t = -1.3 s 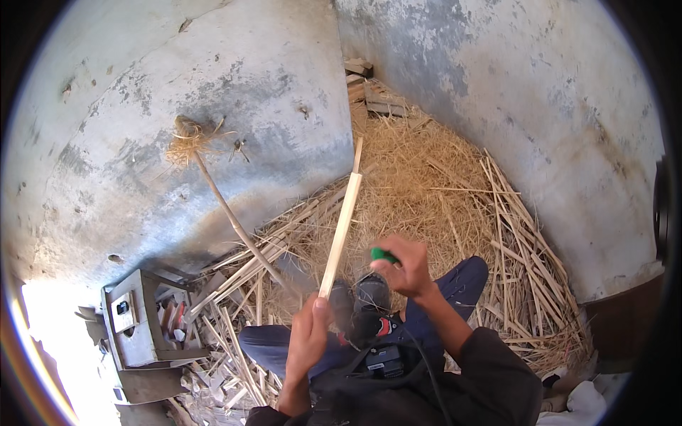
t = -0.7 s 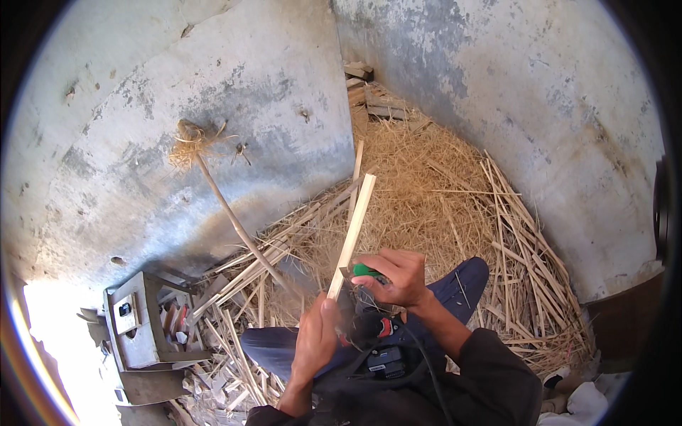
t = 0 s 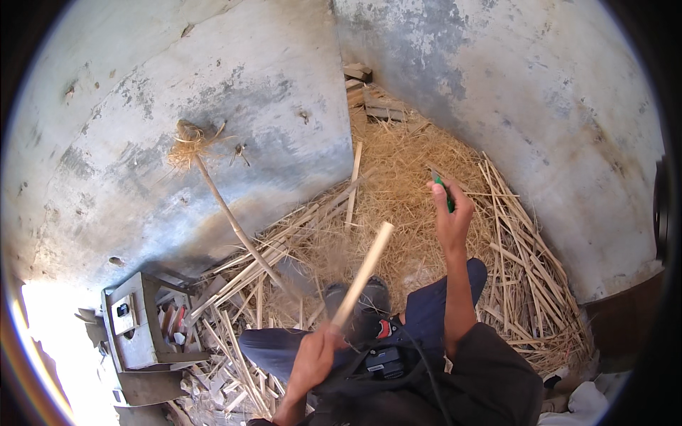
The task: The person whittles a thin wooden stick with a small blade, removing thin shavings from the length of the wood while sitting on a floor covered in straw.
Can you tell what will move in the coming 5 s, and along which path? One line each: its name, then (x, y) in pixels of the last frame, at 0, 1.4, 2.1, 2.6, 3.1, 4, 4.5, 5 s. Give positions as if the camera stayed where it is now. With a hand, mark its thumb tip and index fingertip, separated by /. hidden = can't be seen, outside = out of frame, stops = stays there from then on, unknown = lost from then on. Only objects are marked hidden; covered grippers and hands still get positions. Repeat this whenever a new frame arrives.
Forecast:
thin pale wooden stick: (361, 279) (354, 266) (348, 245) (352, 241) (354, 260) (350, 247) (351, 245) (348, 258)
green utility knife: (443, 190) (396, 227) (374, 266) (369, 276) (388, 247) (381, 258) (374, 263) (381, 247)
left hand: (335, 327)/(338, 342) (333, 315)/(338, 335) (330, 302)/(334, 315) (333, 301)/(340, 315) (332, 315)/(337, 329) (331, 305)/(336, 318) (332, 304)/(335, 313) (331, 312)/(334, 322)
right hand: (436, 183)/(432, 183) (385, 229)/(389, 219) (365, 273)/(368, 257) (362, 280)/(363, 264) (375, 251)/(378, 238) (374, 262)/(374, 248) (367, 269)/(368, 254) (376, 251)/(377, 236)

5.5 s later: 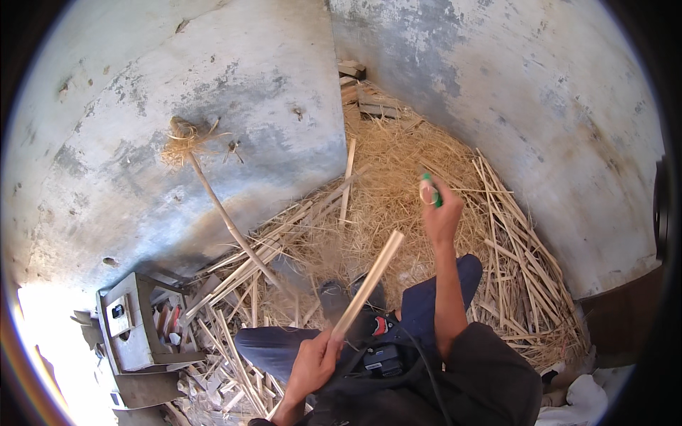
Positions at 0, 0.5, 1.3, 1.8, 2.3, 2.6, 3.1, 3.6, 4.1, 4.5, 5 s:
thin pale wooden stick: (367, 288) (336, 242) (349, 230) (349, 233) (352, 242) (353, 258) (331, 253) (354, 236) (355, 252) (343, 266) (346, 238)
green utility knife: (432, 187) (381, 246) (360, 284) (361, 285) (371, 267) (394, 227) (411, 216) (368, 279) (386, 245) (434, 201) (366, 273)
left hand: (334, 332)/(336, 341) (320, 299)/(326, 308) (328, 293)/(337, 312) (323, 293)/(331, 320) (324, 302)/(329, 327) (326, 309)/(329, 335) (312, 303)/(326, 318) (330, 299)/(337, 323) (328, 305)/(333, 332) (327, 319)/(330, 340) (329, 299)/(332, 313)
right hand: (427, 186)/(424, 181) (373, 248)/(375, 234) (351, 290)/(354, 274) (352, 289)/(355, 273) (359, 278)/(360, 263) (383, 230)/(385, 215) (405, 213)/(403, 206) (359, 283)/(363, 268) (378, 249)/(381, 236) (422, 200)/(422, 194) (359, 278)/(361, 264)

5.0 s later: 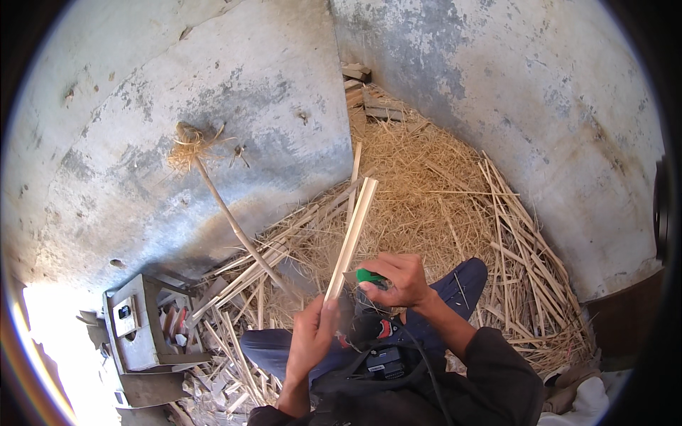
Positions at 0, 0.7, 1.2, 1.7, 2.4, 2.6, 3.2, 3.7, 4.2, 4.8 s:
thin pale wooden stick: (350, 242) (354, 259) (336, 255) (345, 242) (348, 266) (362, 277) (361, 258) (353, 283) (359, 278) (353, 279)
green utility knife: (369, 277) (393, 237) (386, 252) (363, 281) (390, 233) (414, 207) (381, 245) (390, 243) stops
left hand: (332, 302)/(336, 315) (336, 313)/(338, 338) (325, 308)/(329, 323) (330, 301)/(334, 317) (336, 319)/(339, 324) (339, 326)/(341, 338) (337, 301)/(339, 304) outside unknown
right hand: (362, 282)/(364, 267) (385, 242)/(386, 226) (377, 258)/(379, 246) (356, 288)/(360, 273) (382, 238)/(385, 223) (407, 206)/(408, 200) (364, 243)/(354, 252) (373, 239)/(363, 253) (380, 237)/(365, 252) (377, 236)/(360, 246)

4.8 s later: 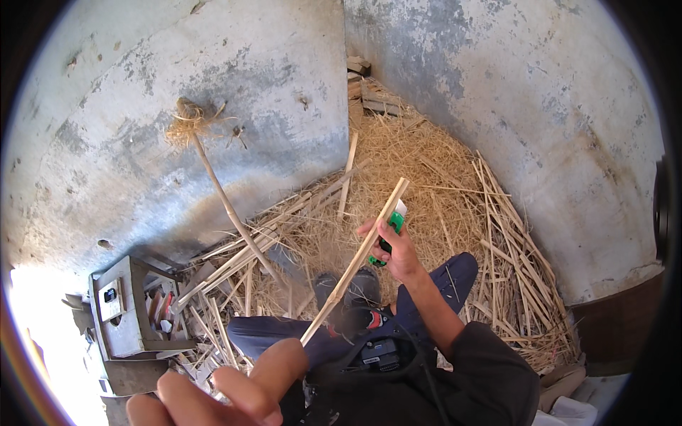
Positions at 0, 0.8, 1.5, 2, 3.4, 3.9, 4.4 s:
thin pale wooden stick: (355, 262) (375, 223) (372, 218) (369, 221) (344, 261) (360, 226) (365, 220)
green utility knife: (393, 226) (396, 240) (381, 252) (382, 246) (442, 181) (377, 252) (371, 260)
right hand: (381, 220)/(363, 229) (390, 240)/(384, 226) (368, 262)/(374, 235) (368, 254)/(378, 231) (437, 177)/(438, 176) (364, 261)/(372, 242) (357, 270)/(369, 251)

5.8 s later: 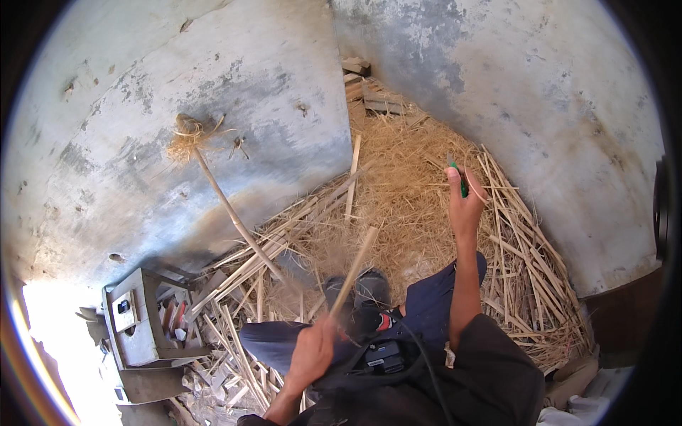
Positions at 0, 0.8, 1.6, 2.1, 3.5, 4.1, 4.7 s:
thin pale wooden stick: (353, 274) (350, 230) (357, 229) (356, 232) (338, 262) (340, 251) (345, 225)
green utility knife: (459, 177) (365, 267) (367, 272) (370, 265) (374, 225) (402, 216) (359, 267)
left hand: (332, 318)/(335, 328) (332, 287)/(341, 290) (339, 292)/(345, 270) (338, 293)/(348, 280) (325, 308)/(338, 303) (330, 305)/(331, 290) (334, 286)/(329, 267)
right hand: (446, 169)/(447, 171) (352, 279)/(360, 259) (354, 284)/(362, 263) (356, 276)/(365, 255) (360, 230)/(370, 217) (392, 212)/(396, 207) (347, 280)/(352, 258)

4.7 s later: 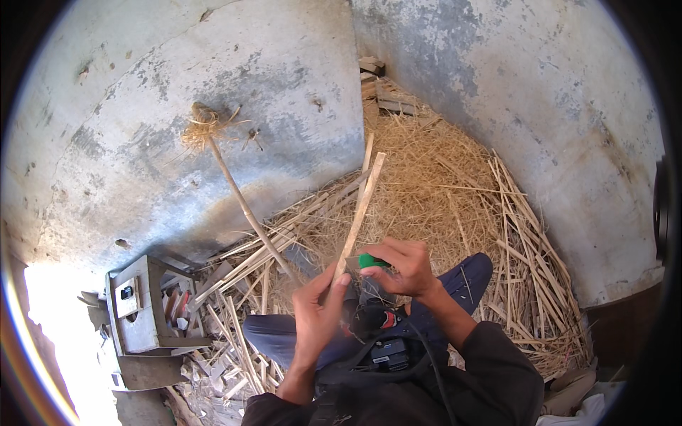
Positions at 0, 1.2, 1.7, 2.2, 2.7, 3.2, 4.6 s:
thin pale wooden stick: (359, 218) (342, 242) (361, 251) (367, 252) (371, 247) (366, 232) (355, 232)
green utility knife: (372, 261) (431, 190) (395, 234) (399, 230) (402, 222) (384, 245) (375, 259)
left hand: (345, 279)/(341, 259) (325, 302)/(328, 295) (342, 294)/(357, 285) (347, 304)/(348, 273) (347, 300)/(350, 268) (347, 285)/(354, 263) (338, 284)/(348, 293)
right hand: (359, 273)/(365, 251) (421, 186)/(421, 185) (373, 237)/(365, 226) (376, 234)/(368, 222) (380, 227)/(371, 216) (375, 249)/(375, 234) (362, 266)/(369, 245)

